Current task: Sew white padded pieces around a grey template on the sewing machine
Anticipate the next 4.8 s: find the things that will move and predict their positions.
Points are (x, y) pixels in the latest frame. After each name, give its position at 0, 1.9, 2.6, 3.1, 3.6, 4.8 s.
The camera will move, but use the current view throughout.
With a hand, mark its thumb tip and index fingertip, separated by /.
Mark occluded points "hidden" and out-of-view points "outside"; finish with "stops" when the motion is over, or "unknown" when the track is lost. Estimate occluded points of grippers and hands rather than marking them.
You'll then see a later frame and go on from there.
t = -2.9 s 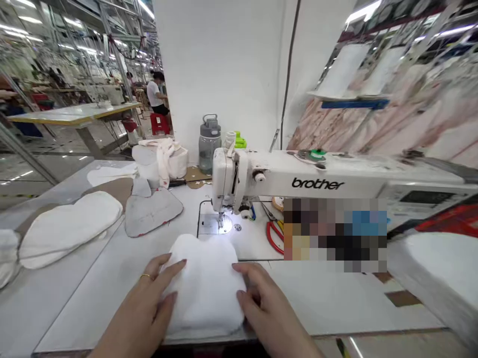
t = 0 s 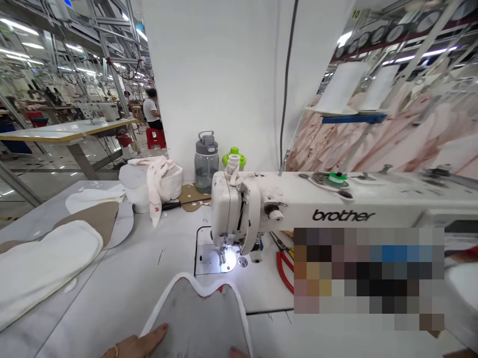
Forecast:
white padded fabric piece: hidden (187, 287) (189, 270) (190, 267) (189, 264) (188, 252)
grey template: hidden (192, 276) (195, 260) (194, 258) (194, 255) (193, 245)

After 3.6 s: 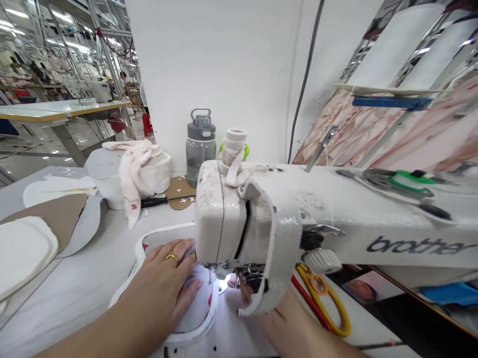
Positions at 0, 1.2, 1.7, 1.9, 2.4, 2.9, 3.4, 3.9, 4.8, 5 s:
white padded fabric piece: (168, 281) (168, 264) (161, 275) (159, 283) (154, 302) (160, 307) (163, 297) (165, 280) (163, 266) (163, 266)
grey template: (170, 279) (170, 262) (161, 272) (159, 280) (154, 300) (162, 305) (165, 294) (165, 276) (164, 262) (164, 263)
right hand: (247, 276)/(227, 291) (219, 324)/(215, 290) (220, 320)/(216, 294) (220, 324)/(210, 297) (221, 318)/(215, 289) (225, 317)/(215, 294) (224, 321)/(219, 307) (228, 319)/(215, 301) (225, 319)/(216, 296) (224, 318)/(216, 295)

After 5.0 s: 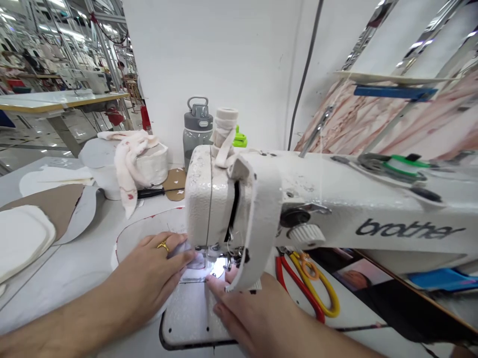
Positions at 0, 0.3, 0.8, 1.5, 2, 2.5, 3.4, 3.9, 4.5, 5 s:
white padded fabric piece: (158, 254) (159, 253) (155, 258) (147, 278) (160, 299) (168, 302) (174, 307) (175, 306) (178, 301) (179, 297)
grey template: (160, 251) (160, 250) (156, 255) (147, 276) (160, 298) (168, 302) (174, 307) (175, 306) (178, 301) (179, 297)
right hand: (217, 302)/(211, 281) (222, 304)/(212, 284) (219, 304)/(210, 284) (219, 304)/(210, 282) (210, 315)/(206, 289) (212, 334)/(205, 309) (218, 313)/(231, 321) (222, 297)/(230, 307) (226, 290)/(228, 297) (226, 290)/(227, 294)

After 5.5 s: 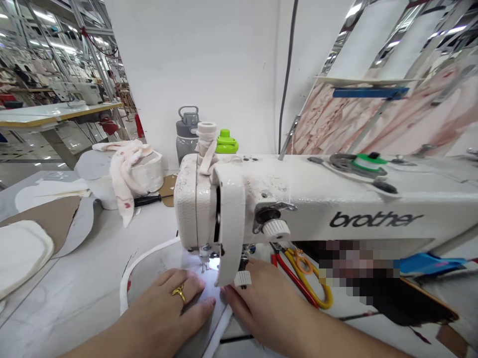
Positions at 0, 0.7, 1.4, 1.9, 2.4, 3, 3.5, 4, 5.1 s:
white padded fabric piece: (176, 298) (173, 288) (172, 276) (171, 266) (174, 258) (176, 251) (177, 247) (174, 246) (161, 266)
grey template: (176, 298) (173, 286) (172, 274) (171, 263) (174, 255) (176, 248) (177, 244) (174, 243) (161, 263)
left hand: (185, 339)/(212, 304) (157, 345)/(199, 312) (156, 320)/(202, 298) (159, 294)/(192, 293) (161, 285)/(191, 281) (161, 268)/(185, 273) (160, 260)/(182, 268) (160, 264)/(184, 260) (176, 301)/(193, 274)
right hand: (226, 288)/(226, 290) (225, 289)/(229, 295) (223, 295)/(230, 300) (223, 298)/(228, 304) (220, 300)/(216, 294) (218, 299)/(205, 277) (221, 302)/(205, 279) (223, 305)/(215, 300) (220, 297)/(228, 307)

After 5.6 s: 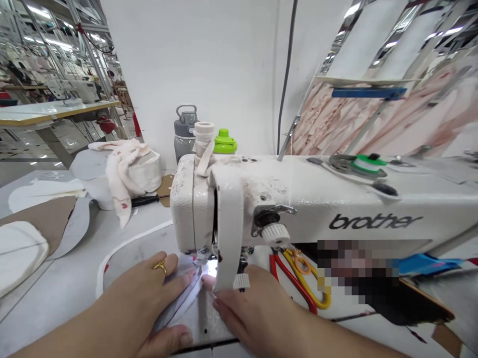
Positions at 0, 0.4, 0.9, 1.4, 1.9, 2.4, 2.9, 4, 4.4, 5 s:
white padded fabric piece: (149, 283) (145, 290) (145, 294) (145, 301) (146, 301) (150, 294) (149, 291) (150, 290) (148, 292) (149, 286)
grey template: (149, 280) (145, 288) (145, 292) (145, 299) (146, 299) (152, 292) (151, 289) (151, 287) (148, 289) (150, 284)
left hand: (182, 324)/(195, 281) (188, 312)/(195, 277) (180, 299)/(195, 278) (179, 296)/(198, 275) (184, 301)/(199, 274) (180, 307)/(194, 275) (176, 318)/(187, 297) (172, 311)/(185, 308) (173, 313)/(180, 315) (167, 316)/(180, 305)
right hand: (217, 302)/(217, 301) (217, 296)/(224, 306) (217, 300)/(213, 294) (217, 301)/(209, 291) (218, 305)/(209, 294) (216, 305)/(210, 296) (217, 323)/(214, 316) (207, 298)/(209, 295) (211, 292)/(211, 286) (214, 292)/(214, 288)

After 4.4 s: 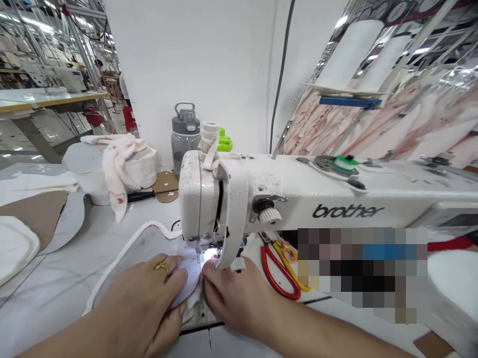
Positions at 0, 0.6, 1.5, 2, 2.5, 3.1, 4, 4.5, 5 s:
white padded fabric piece: (148, 282) (149, 277) (150, 278) (149, 272) (151, 266) (151, 261) (148, 266) (145, 268) (142, 278)
grey template: (149, 279) (149, 276) (150, 276) (149, 270) (150, 264) (151, 259) (148, 264) (145, 267) (142, 277)
left hand: (173, 300)/(179, 302) (167, 304)/(179, 294) (167, 296)/(189, 275) (174, 288)/(192, 270) (175, 276)/(193, 260) (178, 272)/(197, 266) unknown
right hand: (208, 280)/(207, 276) (211, 281)/(211, 277) (216, 300)/(214, 295) (214, 297)/(208, 289) (211, 289)/(202, 279) (209, 291)/(204, 276) (208, 288)/(205, 273) (206, 289)/(203, 276) (212, 291)/(216, 293)

